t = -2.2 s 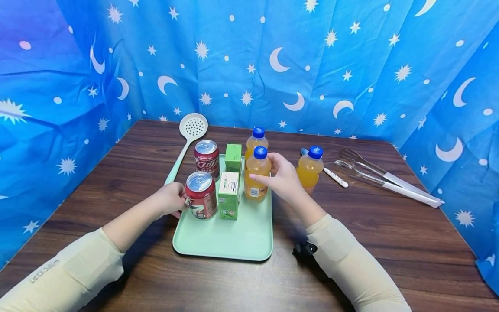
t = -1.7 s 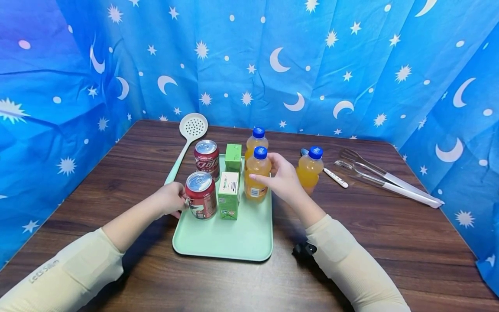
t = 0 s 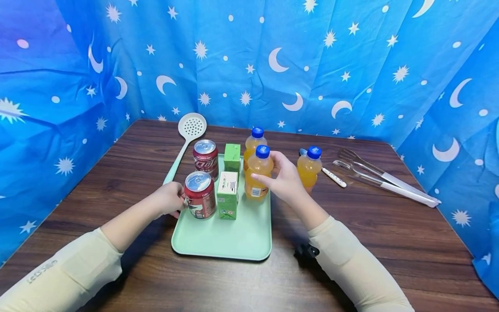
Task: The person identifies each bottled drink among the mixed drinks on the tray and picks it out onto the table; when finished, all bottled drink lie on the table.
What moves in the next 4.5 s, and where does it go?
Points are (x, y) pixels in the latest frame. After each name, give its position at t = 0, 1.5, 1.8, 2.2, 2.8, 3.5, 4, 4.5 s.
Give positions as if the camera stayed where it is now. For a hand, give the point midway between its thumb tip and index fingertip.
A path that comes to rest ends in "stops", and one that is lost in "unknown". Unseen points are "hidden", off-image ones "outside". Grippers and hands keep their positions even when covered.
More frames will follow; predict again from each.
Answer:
orange soda bottle with blue cap: (259, 175) (264, 177) (265, 178) (268, 178) (271, 182) (275, 186) (278, 188) (282, 189)
right hand: (261, 164) (267, 167) (268, 168) (271, 169) (274, 171) (278, 176) (281, 178) (286, 181)

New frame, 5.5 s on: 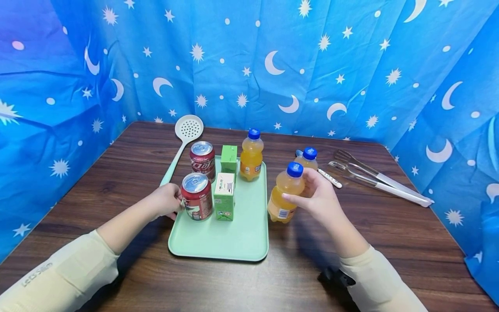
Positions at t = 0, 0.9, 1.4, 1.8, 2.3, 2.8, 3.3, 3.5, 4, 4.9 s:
orange soda bottle with blue cap: (286, 193) (297, 194) (300, 193) (303, 192) (308, 190) (310, 189) (316, 189) (319, 188) (322, 187) (327, 185)
right hand: (291, 183) (300, 184) (304, 183) (307, 181) (312, 178) (315, 176) (320, 176) (323, 175) (326, 174) (332, 170)

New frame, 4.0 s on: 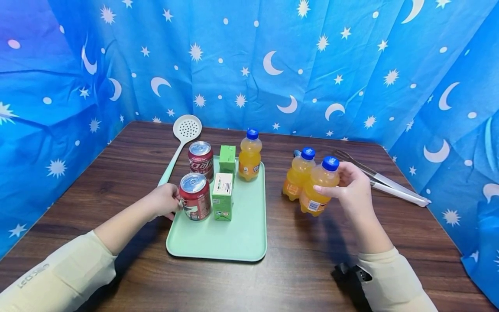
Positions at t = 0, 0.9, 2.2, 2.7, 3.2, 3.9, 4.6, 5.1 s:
orange soda bottle with blue cap: (320, 187) (326, 185) (328, 183) (330, 183) (331, 182) (333, 182) stops
right hand: (324, 174) (330, 171) (337, 170) (339, 170) (342, 169) stops

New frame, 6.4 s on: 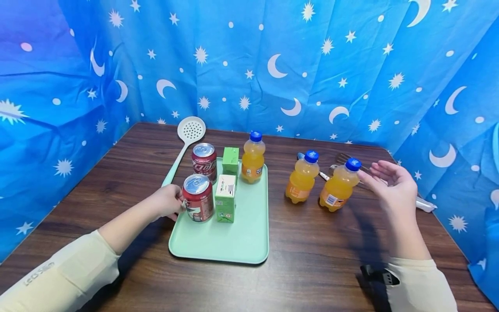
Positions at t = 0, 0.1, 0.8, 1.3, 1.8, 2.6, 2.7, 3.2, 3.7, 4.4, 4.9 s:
right hand: (371, 167) (374, 166) (378, 159) (363, 151) (337, 142) (308, 126) (304, 124) (293, 117) (285, 121) (272, 132) (269, 137)

